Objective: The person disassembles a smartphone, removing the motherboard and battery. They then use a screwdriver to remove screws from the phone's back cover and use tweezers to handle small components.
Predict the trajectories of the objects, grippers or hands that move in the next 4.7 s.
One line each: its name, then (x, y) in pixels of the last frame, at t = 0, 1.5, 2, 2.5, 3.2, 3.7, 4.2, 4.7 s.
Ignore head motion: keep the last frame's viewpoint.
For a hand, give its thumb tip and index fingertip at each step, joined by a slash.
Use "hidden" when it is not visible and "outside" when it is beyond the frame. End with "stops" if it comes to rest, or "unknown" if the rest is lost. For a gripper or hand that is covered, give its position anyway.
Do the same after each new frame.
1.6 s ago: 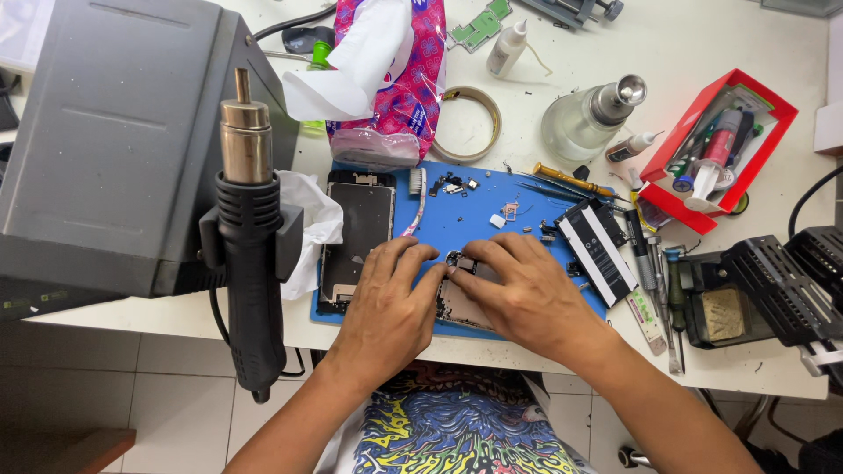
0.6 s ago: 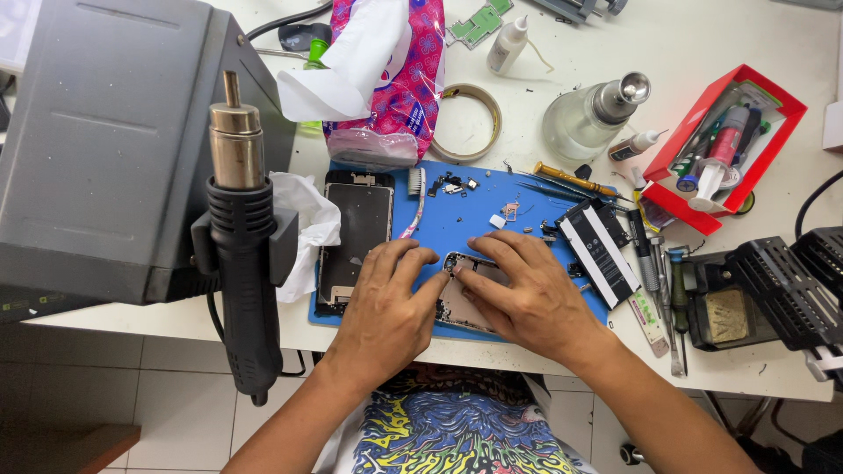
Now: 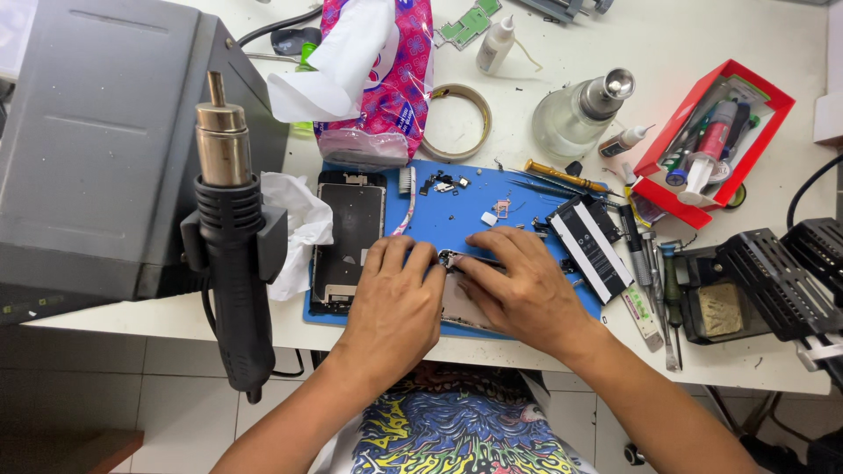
rose-gold phone back cover: (472, 303) (481, 299) (493, 299) (499, 300) (486, 300) (485, 302) stops
tiny phone component: (448, 261) (462, 263) (483, 259) (503, 236) (480, 259) (472, 257) stops
left hand: (433, 289)/(434, 279) (417, 283)/(435, 256) (432, 286)/(425, 273) (431, 283)/(433, 270) (440, 274)/(454, 251) (443, 276)/(457, 252) (448, 277)/(461, 257) (448, 276)/(463, 256)
right hand: (464, 276)/(458, 262) (464, 267)/(466, 264) (493, 263)/(492, 261) (506, 245)/(509, 244) (478, 268)/(486, 266) (476, 272)/(477, 267) stops

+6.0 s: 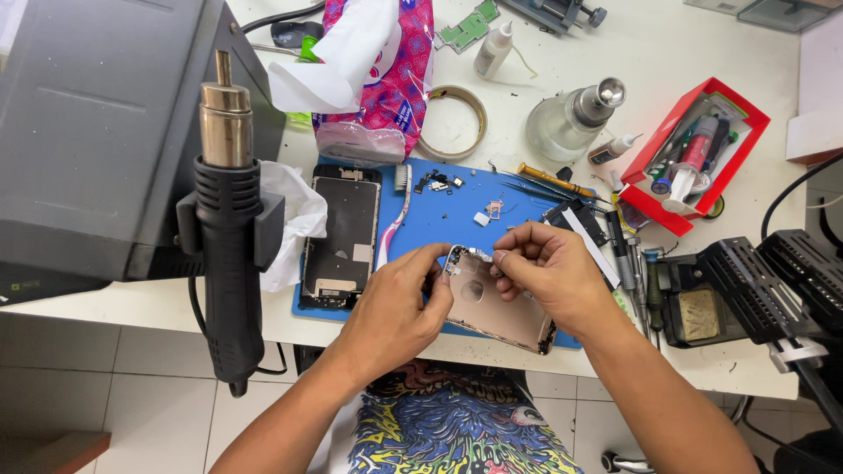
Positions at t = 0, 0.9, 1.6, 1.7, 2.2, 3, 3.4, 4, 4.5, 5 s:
rose-gold phone back cover: (494, 303) (478, 300) (479, 302) (478, 302) (469, 302) (476, 304) (477, 303) (483, 305) stops
tiny phone component: (493, 255) (461, 254) hidden hidden hidden hidden hidden hidden hidden hidden
left hand: (439, 274)/(454, 250) (441, 274)/(453, 245) (441, 274)/(454, 245) (440, 273)/(453, 244) (441, 274)/(455, 246) (439, 274)/(454, 244) (439, 276)/(453, 248) (439, 276)/(453, 249) (450, 261)/(449, 257) (448, 248)/(453, 248)
right hand: (496, 258)/(494, 250) (472, 265)/(468, 260) (476, 269)/(461, 259) (475, 268)/(459, 260) (473, 274)/(456, 264) (464, 266)/(460, 261) (465, 267)/(463, 265) (471, 272)/(462, 271) (476, 270)/(455, 273) (467, 270)/(463, 248)

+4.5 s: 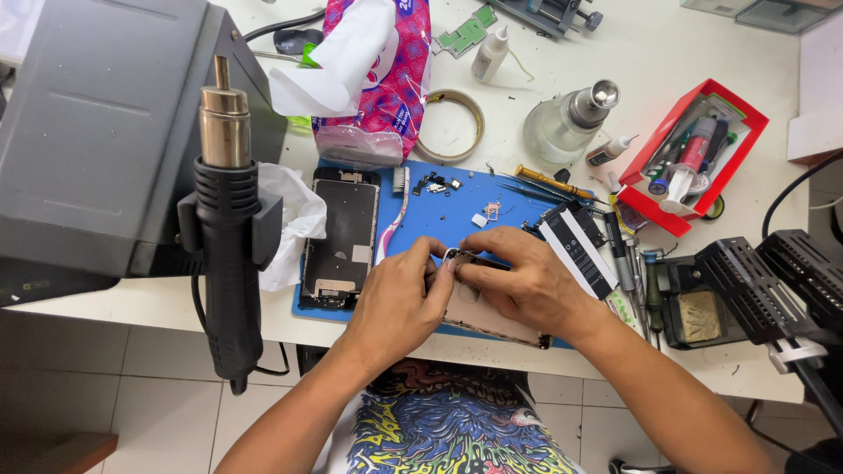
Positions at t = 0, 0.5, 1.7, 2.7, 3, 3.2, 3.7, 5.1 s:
left hand: (447, 261)/(446, 258) (445, 248)/(451, 249) (434, 264)/(449, 257) (433, 266)/(443, 262) (434, 265)/(444, 262) (434, 266)/(444, 263) (430, 266)/(440, 242) (437, 265)/(433, 251)
right hand: (472, 270)/(452, 272) (464, 270)/(460, 248) (457, 272)/(445, 254) (484, 261)/(483, 250) (467, 255)/(463, 252) (465, 254)/(461, 253) (477, 263)/(469, 251) (472, 268)/(466, 268)

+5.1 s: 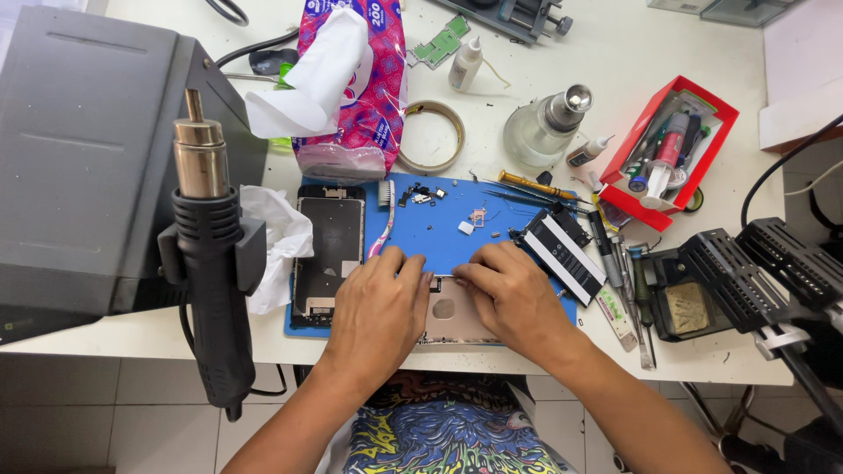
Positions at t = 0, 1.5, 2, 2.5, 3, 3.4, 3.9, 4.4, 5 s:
left hand: (427, 276)/(422, 262) (432, 269)/(434, 254) (458, 257)/(469, 271) (460, 262)/(473, 276) (452, 256)/(466, 267) (454, 257)/(460, 277) (449, 258)/(457, 270) (457, 269)/(462, 274) (443, 262)/(457, 261)
right hand: (461, 275)/(456, 276) (486, 235)/(488, 239) (466, 261)/(467, 260) (468, 259)/(471, 259) (463, 256)/(464, 256) (463, 259)/(462, 260) (465, 266)/(460, 257) (470, 270)/(459, 274) (467, 268)/(459, 271)

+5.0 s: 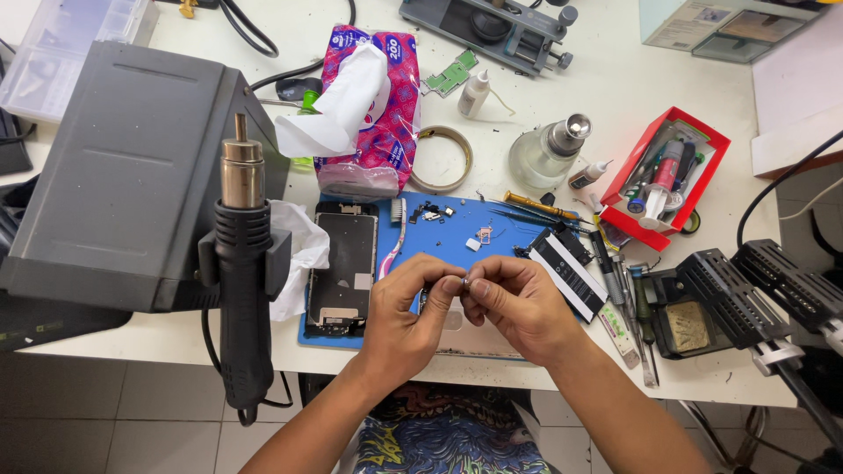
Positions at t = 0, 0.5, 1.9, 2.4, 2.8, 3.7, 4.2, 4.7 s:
metal tweezers: (537, 219) (537, 219) (519, 216) (516, 220) (565, 215) (579, 294) (542, 309) (543, 306)
tiny phone component: (466, 280) (464, 276) hidden hidden hidden (463, 275) (482, 273) (491, 276)
left hand: (452, 273)/(465, 274) (462, 276)/(462, 292) (475, 253)/(481, 260) (479, 252)/(486, 256) (464, 252)/(475, 252) (459, 267)/(469, 282) (473, 273)/(485, 288) (484, 279)/(492, 274)
right hand: (473, 282)/(466, 285) (462, 279)/(463, 279) (522, 227)/(524, 216) (518, 223)/(515, 212) (541, 199)/(538, 207) (521, 280)/(519, 264) (487, 278)/(492, 272) (499, 274)/(505, 268)

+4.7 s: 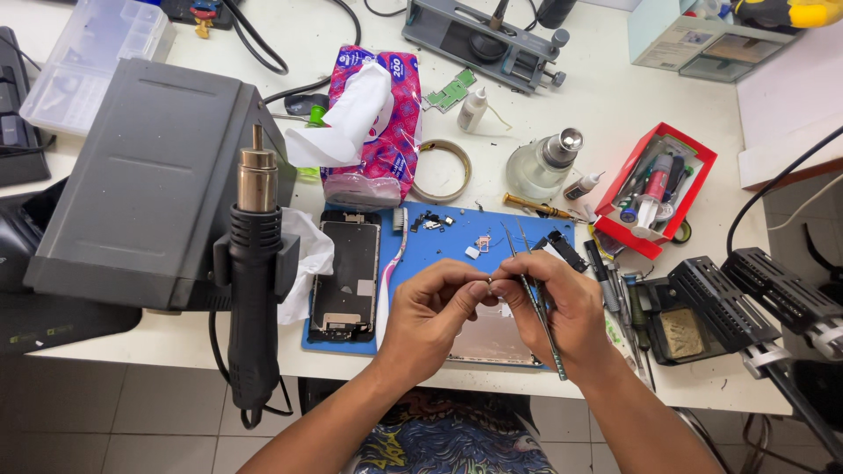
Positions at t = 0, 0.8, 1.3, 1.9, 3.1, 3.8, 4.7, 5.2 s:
tiny phone component: (490, 279) (468, 273) (449, 268) (451, 273) (456, 273) (458, 275) (455, 276) (467, 281)
left hand: (483, 282)/(491, 278) (460, 274)/(470, 278) (443, 269)/(450, 269) (446, 276)/(451, 273) (453, 273)/(456, 280) (450, 274)/(456, 279) (449, 278)/(456, 280) (459, 331)/(445, 306)
right hand: (497, 277)/(503, 271) (500, 277)/(487, 270) (495, 304)/(501, 273) (494, 308)/(497, 290) (498, 303)/(500, 286) stops

